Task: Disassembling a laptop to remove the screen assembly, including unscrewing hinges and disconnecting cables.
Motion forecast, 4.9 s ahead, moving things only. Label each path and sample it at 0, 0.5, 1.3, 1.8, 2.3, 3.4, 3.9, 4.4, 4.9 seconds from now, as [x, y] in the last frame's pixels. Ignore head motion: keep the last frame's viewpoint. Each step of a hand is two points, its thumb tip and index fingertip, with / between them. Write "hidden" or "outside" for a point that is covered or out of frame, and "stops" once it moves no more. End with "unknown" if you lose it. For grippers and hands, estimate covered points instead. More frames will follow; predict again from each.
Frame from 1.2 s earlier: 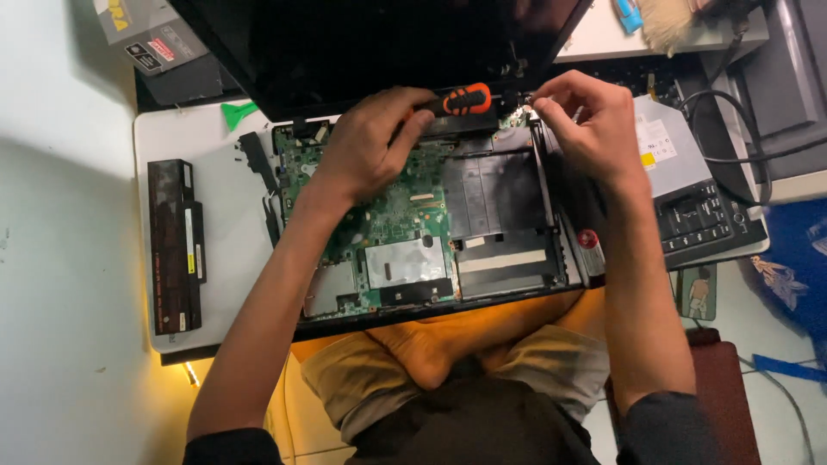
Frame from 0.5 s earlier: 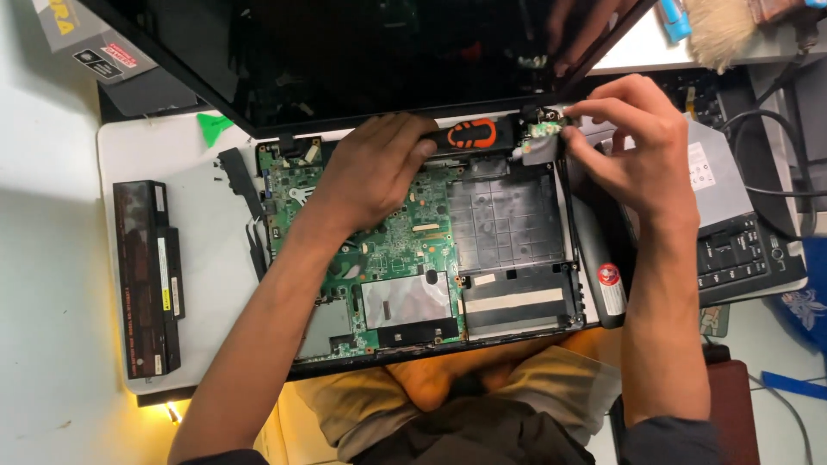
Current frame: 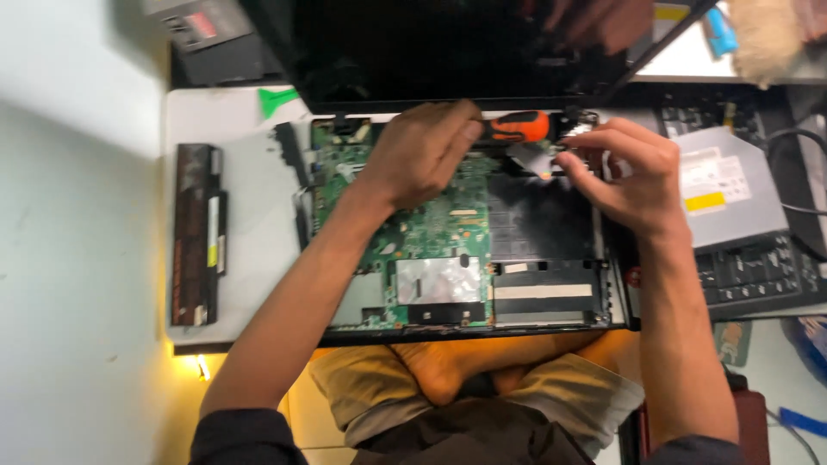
orange and black screwdriver: [498, 128] [502, 131] [494, 130] [487, 103] [543, 109] [501, 120] [514, 115] [483, 121] [489, 155]
small green circuit board with ribbon cable: [538, 155] [712, 100] [691, 50] [665, 54] [665, 54] hidden hidden hidden hidden
left hand: [476, 127]/[475, 126] [482, 131]/[476, 131] [474, 129]/[477, 128] [465, 115]/[477, 111] [388, 125]/[385, 116] [287, 55]/[293, 43] unknown
right hand: [562, 155]/[568, 143] [738, 107]/[734, 115] [697, 74]/[712, 63] [558, 145]/[551, 77] [577, 79]/[568, 92] [529, 79]/[520, 104] [551, 76]/[533, 92] [504, 76]/[502, 99] [485, 119]/[506, 133]

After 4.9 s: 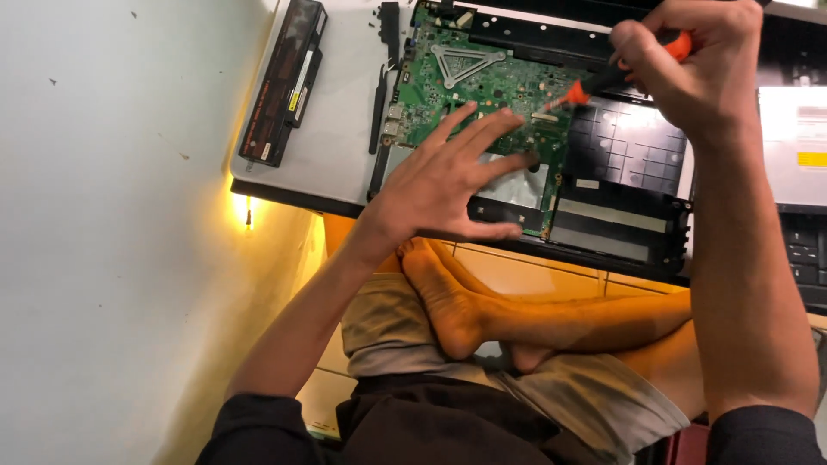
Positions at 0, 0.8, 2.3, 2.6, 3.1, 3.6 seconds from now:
orange and black screwdriver: [601, 81] [580, 196] [571, 212] [568, 210] [539, 222] [535, 217]
left hand: [521, 233]/[533, 158] [510, 239]/[536, 208] [513, 240]/[533, 208] [512, 240]/[533, 207] [508, 233]/[527, 203] [507, 234]/[525, 200]
right hand: [612, 37]/[627, 60] [571, 182]/[586, 191] [565, 190]/[580, 209] [563, 191]/[575, 202] [539, 228]/[551, 217] [546, 233]/[537, 216]

